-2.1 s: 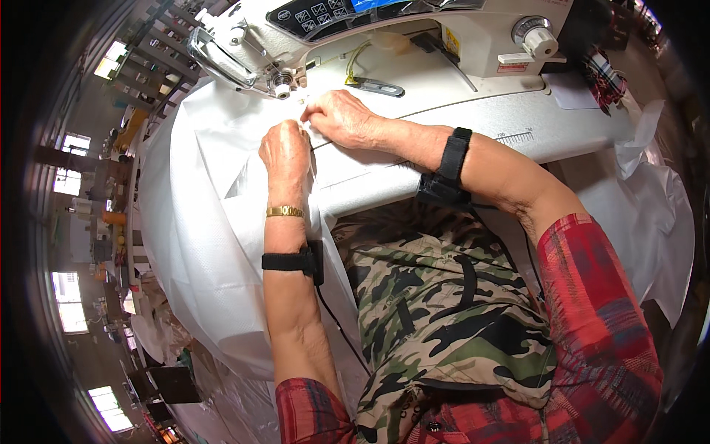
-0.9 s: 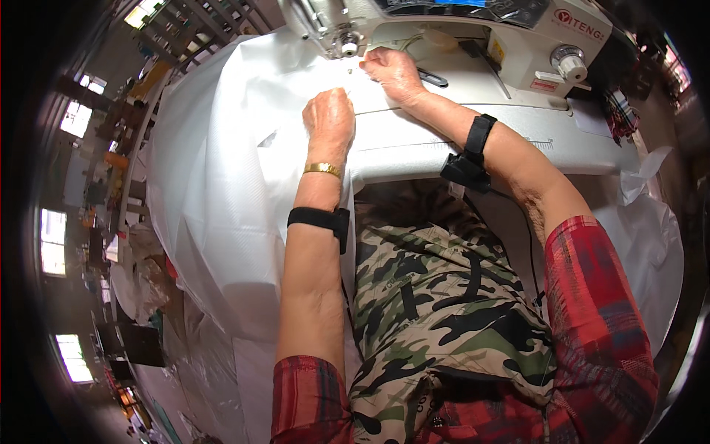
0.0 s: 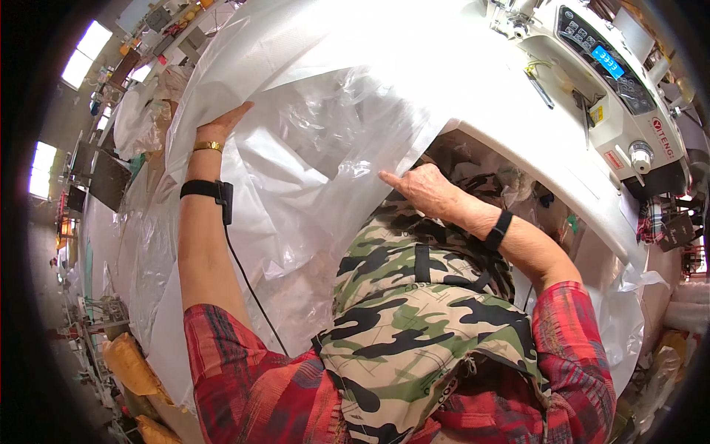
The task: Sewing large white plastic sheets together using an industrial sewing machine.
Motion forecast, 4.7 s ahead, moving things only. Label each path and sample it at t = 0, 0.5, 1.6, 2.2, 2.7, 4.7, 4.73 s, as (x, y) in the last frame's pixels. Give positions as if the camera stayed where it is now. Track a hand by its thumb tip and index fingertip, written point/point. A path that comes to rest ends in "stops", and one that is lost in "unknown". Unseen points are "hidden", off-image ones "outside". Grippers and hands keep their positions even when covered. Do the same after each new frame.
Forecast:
large white woven plastic sheet: (305, 50) (287, 77) (333, 103) (345, 117) (317, 130) stops
clear plastic film sheet: (349, 155) (376, 259) (312, 219) (263, 249) (237, 275) (380, 170) (381, 170)
left hand: (258, 102)/(243, 85) (277, 115)/(266, 95) (172, 271)/(173, 274) (138, 357)/(141, 359) (97, 344)/(98, 348) (391, 193)/(396, 186) (393, 194)/(399, 187)
right hand: (411, 188)/(386, 172) (501, 203)/(496, 185) (464, 231)/(460, 228) (474, 224)/(469, 220) (386, 216)/(388, 209) (417, 202)/(422, 184) (415, 201)/(416, 186)

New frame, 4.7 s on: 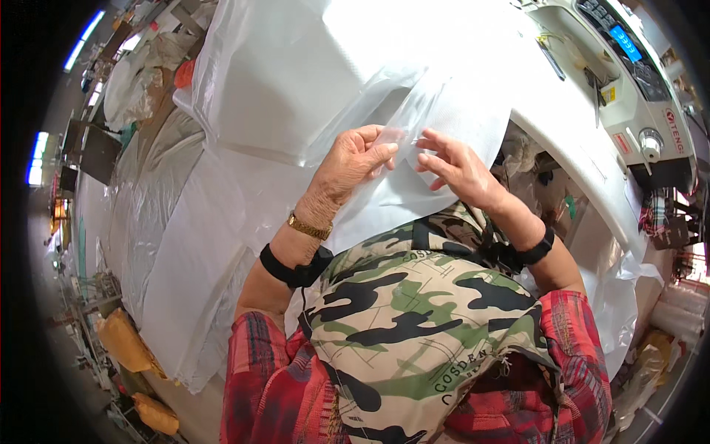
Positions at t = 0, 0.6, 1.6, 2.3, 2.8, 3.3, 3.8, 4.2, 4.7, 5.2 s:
large white woven plastic sheet: (322, 72) (322, 72) (335, 61) (349, 45) (349, 47) outside (328, 2) (318, 40) (331, 19) outside
clear plastic film sheet: (383, 122) (384, 124) (390, 107) (392, 103) (380, 117) (393, 60) (378, 95) (379, 107) (379, 102) (405, 63)
left hand: (395, 147)/(401, 142) (362, 134)/(358, 143) (390, 144)/(391, 155) (426, 152)/(419, 153) (437, 182)/(418, 184) (384, 96)/(378, 101) (389, 189)/(397, 187) (404, 192)/(410, 182) (396, 195)/(413, 171) (405, 128)/(419, 123)
right hand: (418, 157)/(419, 143) (419, 164)/(422, 179) (457, 205)/(462, 198) (430, 226)/(434, 218) (414, 244)/(417, 233) (364, 118)/(370, 111) (375, 160)/(370, 155) (471, 55)/(480, 46) (467, 59)/(482, 44) (456, 64)/(474, 35)

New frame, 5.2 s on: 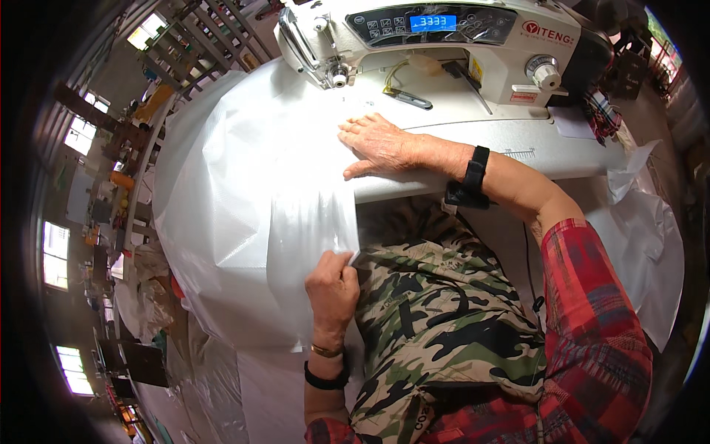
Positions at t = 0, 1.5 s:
large white woven plastic sheet: (238, 189) (256, 247)
clear plastic film sheet: (311, 216) (329, 269)
left hand: (345, 267)/(352, 255) (394, 315)/(384, 307)
right hand: (346, 179)/(343, 135) (411, 287)/(428, 271)

